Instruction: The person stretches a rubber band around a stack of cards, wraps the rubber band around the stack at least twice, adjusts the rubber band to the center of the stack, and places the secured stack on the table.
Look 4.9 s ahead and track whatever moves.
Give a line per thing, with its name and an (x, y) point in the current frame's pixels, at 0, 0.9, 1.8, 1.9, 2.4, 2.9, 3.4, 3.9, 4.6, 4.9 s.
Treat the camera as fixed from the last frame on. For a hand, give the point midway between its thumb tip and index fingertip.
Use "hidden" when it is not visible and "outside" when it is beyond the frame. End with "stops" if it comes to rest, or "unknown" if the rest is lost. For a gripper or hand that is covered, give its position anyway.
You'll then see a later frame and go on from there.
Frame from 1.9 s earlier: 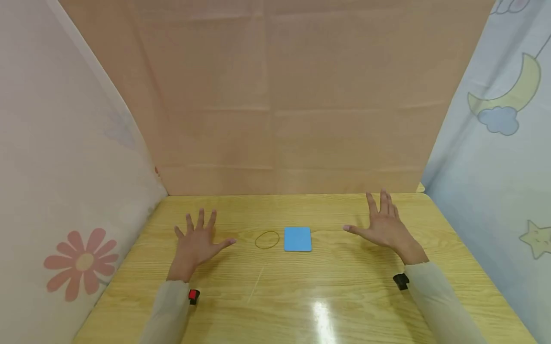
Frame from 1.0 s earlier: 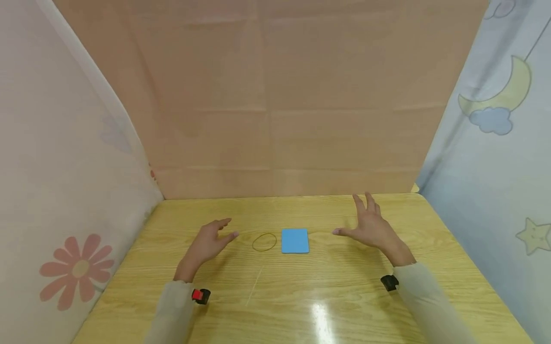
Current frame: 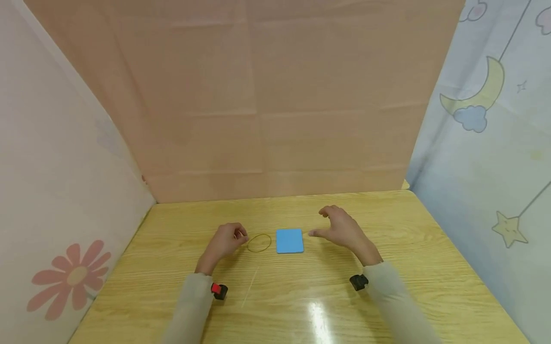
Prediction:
left hand: (250, 241) (257, 240) (262, 240) (261, 240) (259, 242) (255, 240) (255, 240) (254, 241) (254, 242) (263, 237)
right hand: (320, 226) (300, 244) (297, 242) (297, 243) (297, 244) (297, 242) (297, 244) (296, 244) (302, 235) (306, 240)

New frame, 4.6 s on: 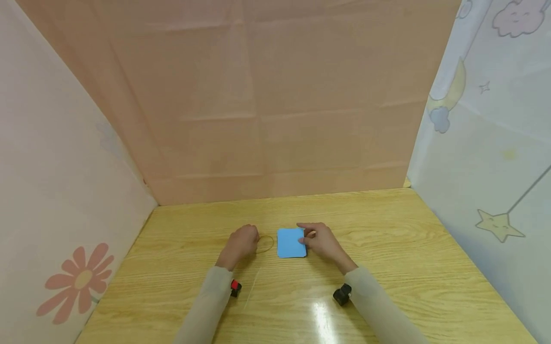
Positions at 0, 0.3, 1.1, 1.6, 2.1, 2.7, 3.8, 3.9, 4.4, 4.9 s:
stack of blue cards: (291, 243) (293, 244) (301, 243) (302, 244) (295, 247) (289, 247) (293, 241) stops
tan rubber band: (263, 244) (265, 245) (279, 241) (274, 234) (277, 231) (277, 232) (282, 233) stops
left hand: (256, 242) (264, 237) (277, 238) (277, 231) (279, 227) (278, 232) (282, 247) (283, 249) (284, 253) (287, 261)
right hand: (303, 235) (307, 239) (317, 238) (318, 240) (312, 243) (306, 245) (309, 240) stops

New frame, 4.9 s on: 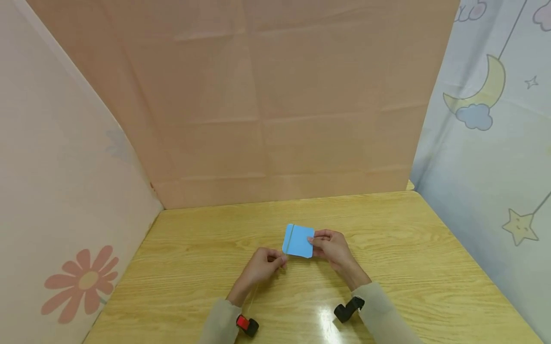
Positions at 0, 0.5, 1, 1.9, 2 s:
left hand: (291, 265) (293, 271) (295, 275) (305, 265) (308, 266)

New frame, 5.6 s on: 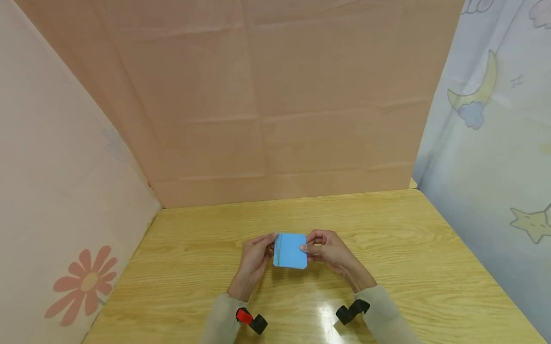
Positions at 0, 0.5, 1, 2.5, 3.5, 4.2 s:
left hand: (282, 237) (283, 239) (282, 241) (284, 243) (286, 246) (291, 244)

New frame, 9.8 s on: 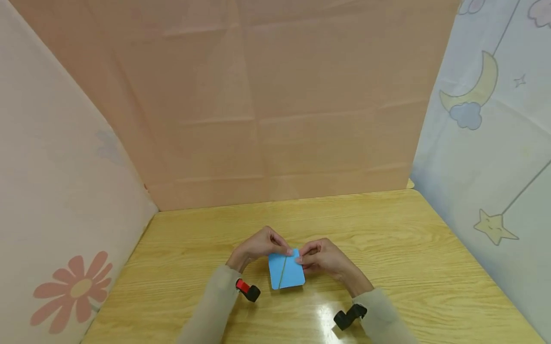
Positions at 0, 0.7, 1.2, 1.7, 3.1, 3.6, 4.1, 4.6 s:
stack of blue cards: (286, 269) (291, 261) (291, 256) (293, 252) (294, 251) (293, 251) (288, 243) (290, 237)
tan rubber band: (282, 270) (285, 263) (285, 258) (287, 253) (288, 251) (287, 251) (283, 243) (284, 238)
left hand: (295, 255) (296, 249) (295, 243) (289, 243) (286, 251) (284, 251) (281, 244) (281, 240)
right hand: (302, 262) (303, 256) (306, 251) (309, 248) (311, 248) (309, 247) (304, 251) (286, 257)

